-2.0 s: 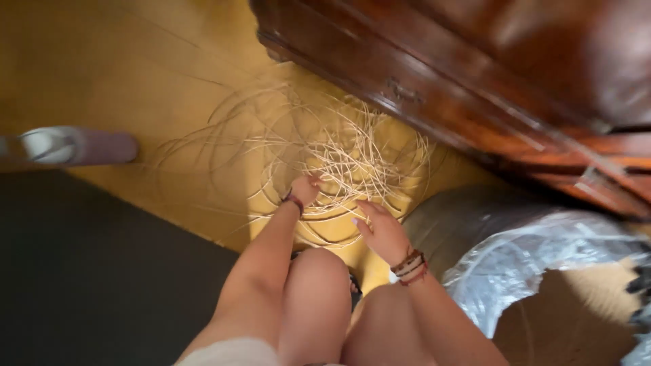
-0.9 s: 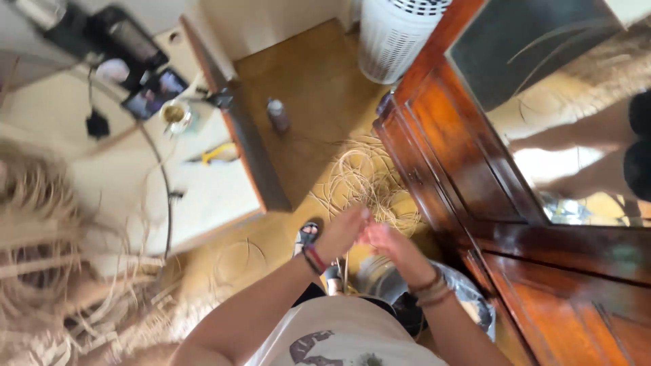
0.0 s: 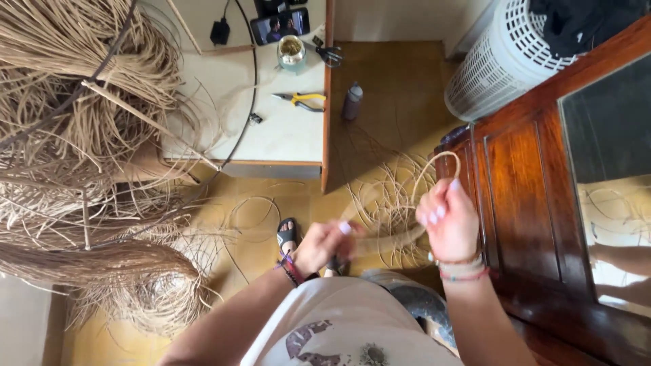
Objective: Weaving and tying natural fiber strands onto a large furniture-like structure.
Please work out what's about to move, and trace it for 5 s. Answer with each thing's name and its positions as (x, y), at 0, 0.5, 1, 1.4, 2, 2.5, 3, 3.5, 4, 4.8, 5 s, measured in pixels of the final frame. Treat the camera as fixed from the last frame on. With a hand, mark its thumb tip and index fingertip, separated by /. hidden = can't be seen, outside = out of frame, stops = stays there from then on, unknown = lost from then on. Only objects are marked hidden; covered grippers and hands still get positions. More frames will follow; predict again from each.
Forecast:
tan fiber strand: (419, 193) (379, 199) (374, 203) (384, 185) (399, 239) (391, 225) (362, 253) (324, 208) (361, 253) (357, 223) (378, 222)
left hand: (342, 226)/(360, 236) (367, 221)/(368, 234) (372, 220)/(368, 244) (387, 201)/(407, 215) (353, 232)/(349, 232) (364, 229)/(356, 243) (343, 203)/(363, 209) (321, 190)/(334, 207) (347, 198)/(365, 195) (339, 184)/(358, 197) (377, 224)/(368, 224)
right hand: (459, 181)/(441, 193) (434, 198)/(417, 188) (420, 206)/(382, 198) (375, 261)/(384, 260) (438, 180)/(420, 193) (457, 172)/(435, 173) (378, 229)/(368, 231) (372, 189)/(359, 213) (375, 192)/(365, 207) (381, 231)/(371, 238) (398, 215)/(390, 222)

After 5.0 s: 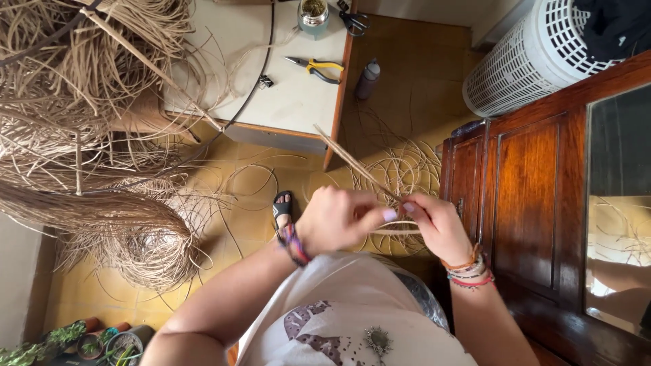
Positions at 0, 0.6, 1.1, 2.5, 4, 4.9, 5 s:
tan fiber strand: (389, 208) (385, 163) (387, 211) (297, 142) (112, 177) (114, 124) (128, 120)
left hand: (391, 210)/(379, 209) (279, 151)/(287, 140) (346, 184)/(368, 170) (158, 193)/(151, 197) (38, 203)/(50, 203) (171, 182)/(169, 174) (197, 160)/(177, 139)
right hand: (408, 204)/(399, 210) (466, 197)/(460, 193) (423, 189)/(424, 185) (368, 135)/(361, 138) (178, 153)/(187, 166) (159, 95)/(142, 101) (155, 95)/(142, 91)

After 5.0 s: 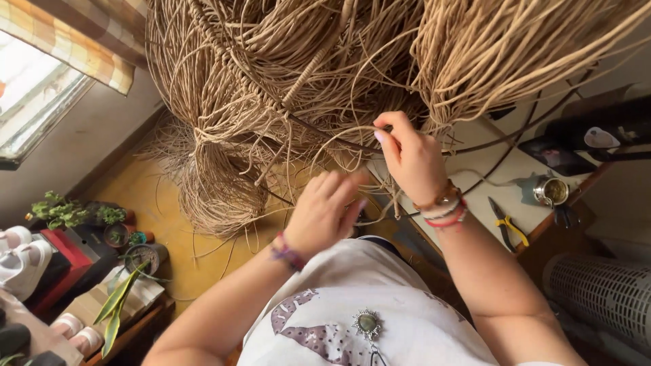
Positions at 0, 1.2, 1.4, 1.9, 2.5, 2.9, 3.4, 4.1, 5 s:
tan fiber strand: (346, 133) (372, 149) (382, 161) (379, 159) (374, 160) (371, 157) (364, 158) stops
left hand: (367, 201)/(368, 176) (376, 161)/(380, 163) (389, 134)/(386, 135) (385, 191)/(380, 169) (366, 171)/(372, 164) (354, 173)/(367, 175) (354, 200)/(350, 213) (350, 180)/(343, 194) (360, 184)/(354, 199)
right hand: (383, 134)/(377, 124) (381, 183)/(371, 182) (387, 166)/(391, 170) (388, 172)/(379, 173) (382, 172)/(378, 172) (380, 169)/(378, 163) (374, 169)/(376, 167) (377, 168)/(373, 166) (374, 167)/(368, 169)

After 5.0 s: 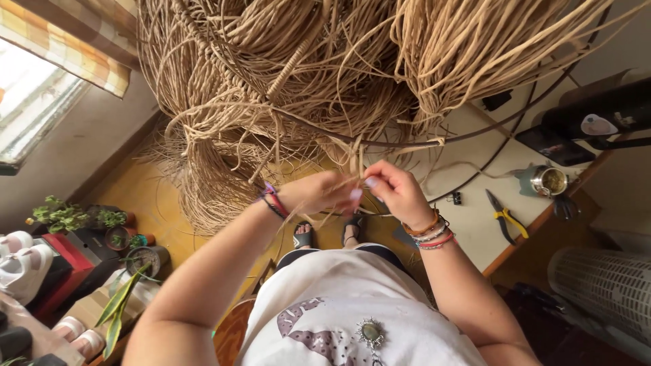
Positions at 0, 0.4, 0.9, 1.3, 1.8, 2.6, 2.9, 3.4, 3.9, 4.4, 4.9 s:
tan fiber strand: (358, 171) (354, 173) (360, 167) (352, 174) (351, 171) (351, 167) (345, 166) (338, 165) (338, 165) (353, 158) (352, 149)
left hand: (355, 195)/(350, 211) (326, 198)/(307, 206) (356, 180)/(362, 185) (338, 217)/(333, 222) (347, 211)/(340, 214) (339, 202)/(313, 143) (318, 156)/(343, 171) (283, 67)/(287, 101) (285, 63)/(290, 94) (318, 216)/(336, 224) (356, 155)/(348, 155)
right hand: (369, 179)/(363, 180) (369, 178)/(364, 188) (371, 176)/(366, 187) (364, 177)/(361, 190) (364, 175)/(362, 189) (367, 177)/(357, 185) (360, 178)/(347, 181) (353, 189)/(339, 186) (357, 196)/(344, 196) (351, 163)/(331, 159) (360, 170)/(355, 174)

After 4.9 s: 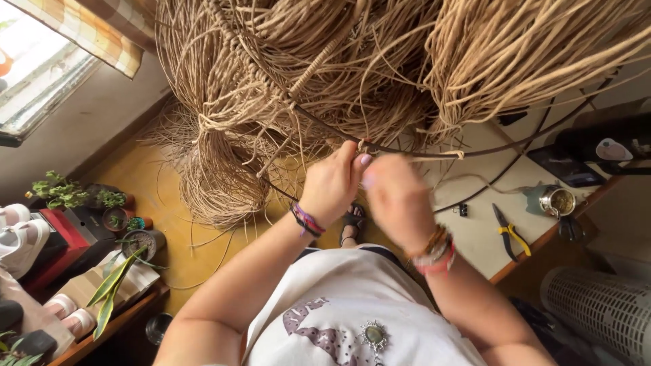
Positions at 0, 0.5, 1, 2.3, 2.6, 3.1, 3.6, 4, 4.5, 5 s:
tan fiber strand: (363, 153) (364, 158) (308, 123) hidden hidden hidden hidden hidden hidden hidden
tan fiber strand: hidden hidden hidden hidden hidden hidden hidden (413, 257) (451, 271) (512, 359)
left hand: (367, 159)/(357, 157) (360, 160)/(368, 158) (304, 124)/(322, 133) (431, 249)/(446, 234) (527, 351)/(543, 350) (486, 340)/(496, 346) (408, 264)/(416, 263) (406, 258)/(411, 262) (439, 266)/(452, 276) (499, 308)/(501, 328)
right hand: (370, 174)/(366, 177) (378, 148)/(390, 159) (391, 153)/(398, 164) (429, 259)/(454, 234) (506, 351)/(548, 349) (462, 337)/(487, 345) (422, 284)/(433, 289) (416, 283)/(426, 285) (437, 289)/(443, 293) (506, 365)/(504, 353)

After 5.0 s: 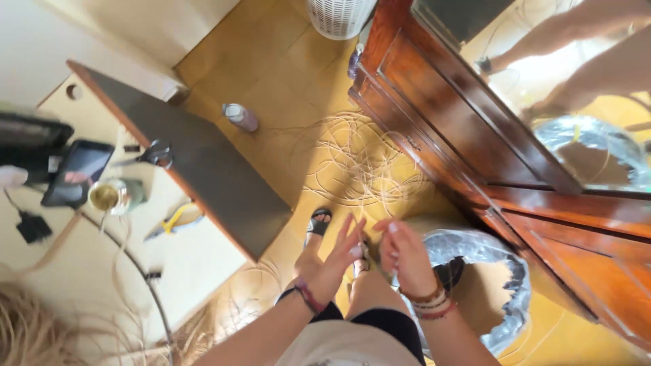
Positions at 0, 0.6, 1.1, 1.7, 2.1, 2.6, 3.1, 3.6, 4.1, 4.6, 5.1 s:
tan fiber strand: (387, 219) (377, 321) (300, 301) (302, 342) (229, 331) (281, 331) (299, 365) outside outside outside (282, 358)
left hand: (325, 232)/(354, 220) (325, 359)/(328, 350) (314, 354)/(318, 355) outside outside/(253, 347) outside/(273, 348) outside outside outside outside outside
right hand: (394, 229)/(380, 231) (374, 298)/(348, 310) (315, 361)/(295, 343) (327, 358)/(283, 345) outside (290, 326)/(291, 331) (276, 327)/(257, 340) (282, 355)/outside outside outside (318, 339)/(308, 339)

